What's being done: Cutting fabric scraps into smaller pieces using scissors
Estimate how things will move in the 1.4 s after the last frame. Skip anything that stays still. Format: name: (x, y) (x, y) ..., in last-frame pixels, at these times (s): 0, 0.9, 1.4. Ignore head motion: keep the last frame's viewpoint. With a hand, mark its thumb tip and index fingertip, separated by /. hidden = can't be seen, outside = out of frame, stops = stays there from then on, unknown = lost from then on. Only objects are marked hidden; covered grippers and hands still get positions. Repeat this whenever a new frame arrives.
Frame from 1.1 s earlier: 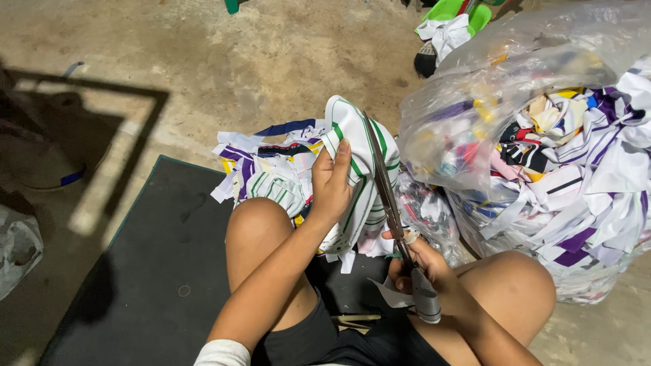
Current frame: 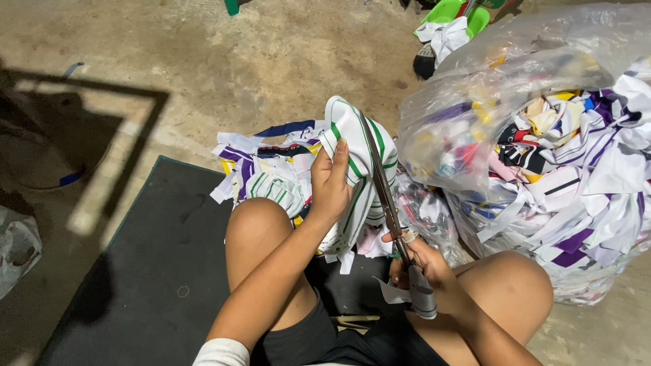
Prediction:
right hand: (430, 266)/(383, 242) (401, 264)/(387, 245) (405, 271)/(388, 246)

